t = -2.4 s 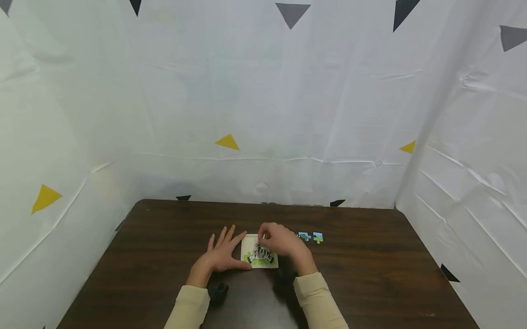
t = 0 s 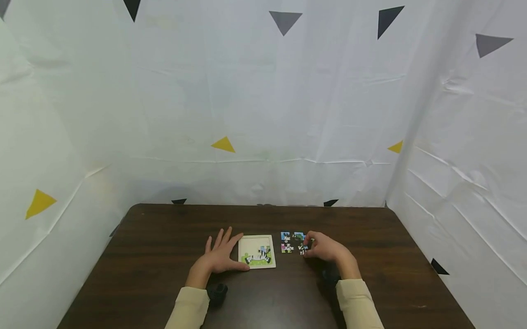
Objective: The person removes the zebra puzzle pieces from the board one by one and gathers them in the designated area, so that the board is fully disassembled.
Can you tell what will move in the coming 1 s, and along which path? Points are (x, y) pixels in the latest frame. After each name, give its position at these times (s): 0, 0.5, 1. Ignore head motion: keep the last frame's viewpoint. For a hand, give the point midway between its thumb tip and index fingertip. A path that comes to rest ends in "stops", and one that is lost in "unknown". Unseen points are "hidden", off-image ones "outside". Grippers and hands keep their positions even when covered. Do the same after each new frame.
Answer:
right hand: (304, 247) (301, 246) (295, 240)

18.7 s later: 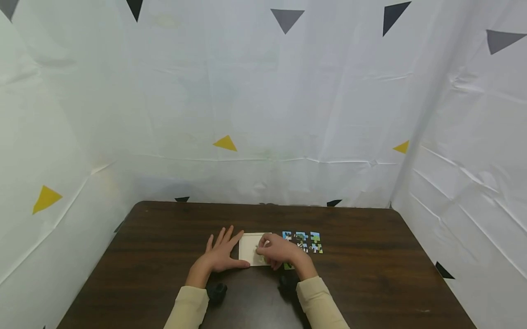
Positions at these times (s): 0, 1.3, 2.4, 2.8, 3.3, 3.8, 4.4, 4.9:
zebra legs and grass puzzle piece: (261, 249) (268, 245) (292, 246) (301, 261) (304, 264) (303, 264) (300, 265) hidden
right hand: (260, 246) (267, 240) (292, 244) (300, 257) (307, 258) (307, 259) (291, 250) (272, 249)

